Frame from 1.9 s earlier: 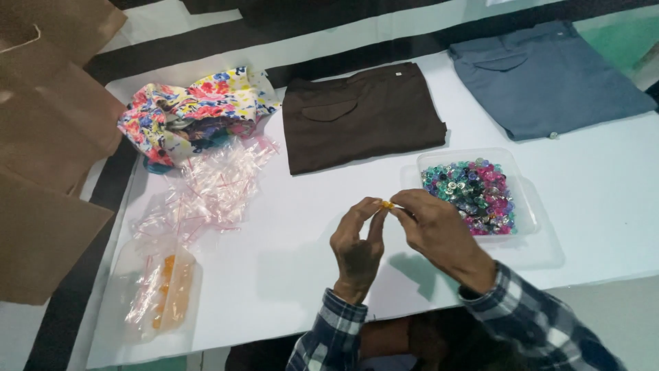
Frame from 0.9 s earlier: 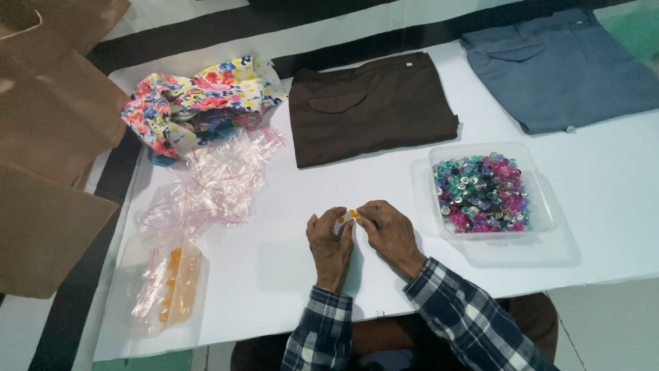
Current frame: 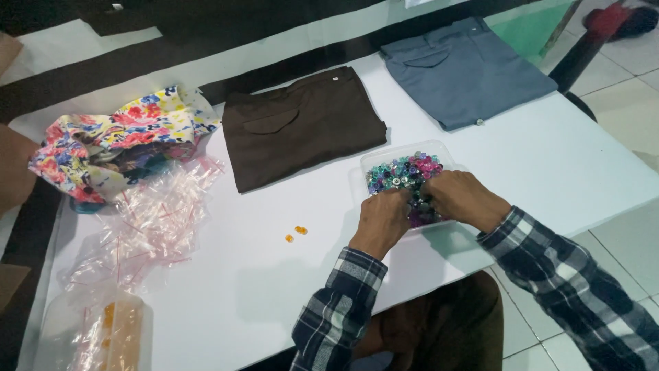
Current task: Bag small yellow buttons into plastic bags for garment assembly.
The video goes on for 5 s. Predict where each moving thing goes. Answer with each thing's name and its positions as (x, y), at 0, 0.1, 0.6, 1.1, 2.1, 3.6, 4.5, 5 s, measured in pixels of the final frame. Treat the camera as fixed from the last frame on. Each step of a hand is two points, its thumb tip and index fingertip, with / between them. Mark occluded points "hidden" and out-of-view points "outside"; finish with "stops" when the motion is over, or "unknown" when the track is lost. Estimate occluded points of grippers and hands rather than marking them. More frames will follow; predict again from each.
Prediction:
small yellow button: hidden hidden hidden (412, 184) (389, 173) (388, 177) stops
left hand: (403, 212)/(407, 206) (399, 206)/(408, 200) (417, 197)/(415, 182) (409, 187)/(412, 181) (388, 175)/(387, 167) stops
right hand: (437, 204)/(432, 200) (434, 195)/(428, 193) (414, 185)/(409, 183) (425, 177)/(415, 174) (432, 189)/(415, 192) (406, 205)/(408, 206) (404, 202)/(395, 198) (403, 194)/(393, 193)

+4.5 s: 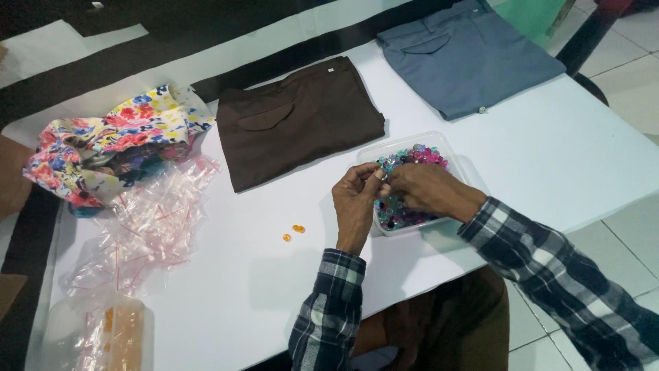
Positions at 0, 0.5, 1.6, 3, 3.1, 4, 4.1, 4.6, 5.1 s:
small yellow button: (381, 174) (383, 176) (311, 251) (290, 238) stops
small yellow button: hidden hidden (332, 242) (304, 234) stops
left hand: (382, 173)/(379, 164) (382, 173)/(380, 164) (319, 254)/(308, 248) (370, 202)/(371, 191) (385, 189)/(389, 179) (380, 192)/(392, 179) (380, 191)/(393, 178) (379, 193)/(391, 178) (374, 182)/(384, 166)
right hand: (402, 198)/(393, 193) (400, 190)/(390, 189) (334, 249)/(328, 236) (411, 192)/(403, 182) (436, 198)/(418, 193) (424, 171)/(404, 172) (420, 173)/(404, 174) (430, 207)/(424, 203) (423, 176)/(410, 178)

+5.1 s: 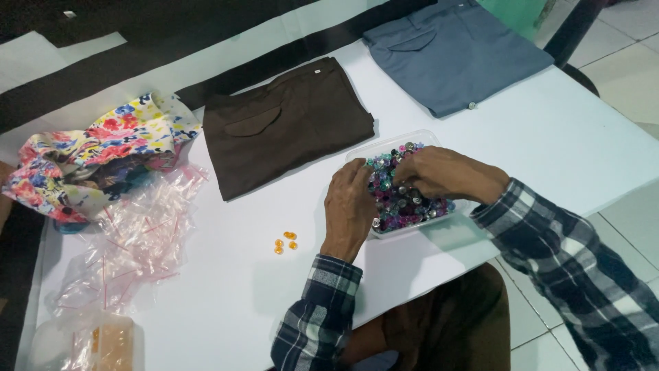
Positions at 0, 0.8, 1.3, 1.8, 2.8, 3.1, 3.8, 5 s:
left hand: (362, 189)/(371, 173) (357, 192)/(366, 169) (357, 190)/(367, 171) (357, 197)/(369, 170) (366, 205)/(371, 180) (370, 200)/(382, 185) (364, 196)/(376, 173) (358, 197)/(370, 167)
right hand: (412, 182)/(399, 184) (419, 193)/(400, 196) (386, 172)/(387, 176) (386, 201)/(400, 232) (424, 199)/(433, 207) (415, 212)/(412, 200) (401, 158)/(391, 146) (381, 198)/(379, 204)

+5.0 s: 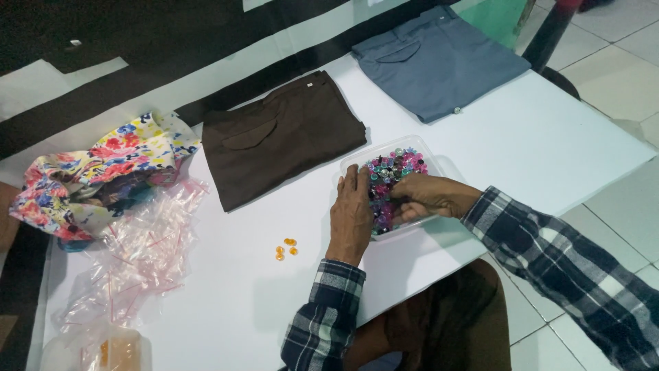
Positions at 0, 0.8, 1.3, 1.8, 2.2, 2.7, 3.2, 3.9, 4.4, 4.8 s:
left hand: (356, 200)/(366, 170) (363, 202)/(373, 186) (363, 200)/(371, 181) (360, 200)/(370, 179) (360, 200)/(368, 176) (356, 201)/(361, 187) (357, 196)/(356, 176) (359, 215)/(364, 203) (360, 219)/(365, 213) (356, 222)/(364, 209)
right hand: (378, 200)/(376, 206) (429, 174)/(419, 173) (397, 192)/(403, 202) (396, 163)/(388, 161) (416, 158)/(398, 156) (387, 213)/(379, 202) (413, 183)/(403, 176) (384, 217)/(373, 209) (406, 204)/(396, 201) (406, 186)/(393, 187)

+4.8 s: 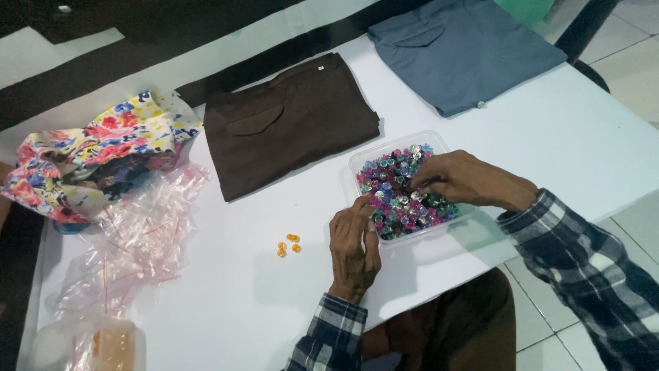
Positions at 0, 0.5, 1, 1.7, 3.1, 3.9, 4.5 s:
left hand: (368, 223)/(378, 210) (381, 232)/(382, 215) (402, 236)/(387, 220) (407, 239)/(389, 229) (408, 240)/(390, 224) (364, 197)/(371, 190) (373, 184)/(389, 173)
right hand: (425, 186)/(409, 186) (417, 180)/(404, 181) (389, 207)/(385, 205) (429, 168)/(411, 158) (416, 225)/(402, 210) (414, 178)/(411, 175) (407, 182)/(407, 181)

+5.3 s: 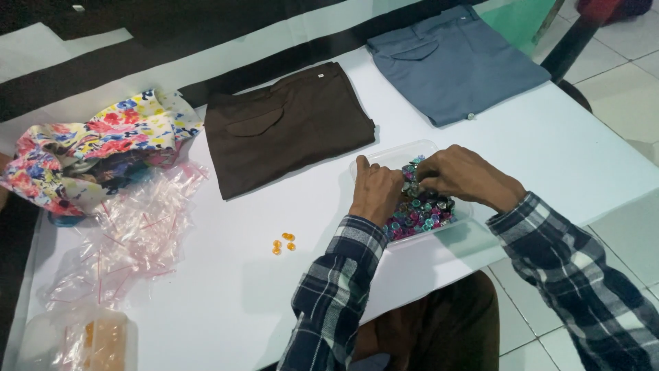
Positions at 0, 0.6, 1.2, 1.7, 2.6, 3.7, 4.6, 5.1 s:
small yellow button: hidden hidden hidden (401, 163) (272, 248) (278, 258) stops
small yellow button: hidden hidden hidden (414, 167) (305, 249) (287, 251) stops
left hand: (388, 188)/(391, 187) (377, 188)/(383, 190) (399, 182)/(408, 174) (398, 169)/(404, 157) (275, 251)/(272, 245) (283, 264)/(263, 253) (375, 186)/(389, 167) (381, 175)/(383, 174)
right hand: (422, 185)/(416, 177) (414, 189)/(408, 186) (409, 179)/(402, 180) (416, 165)/(402, 163) (309, 253)/(299, 245) (294, 259)/(298, 237) (418, 183)/(417, 185) (413, 185)/(406, 185)

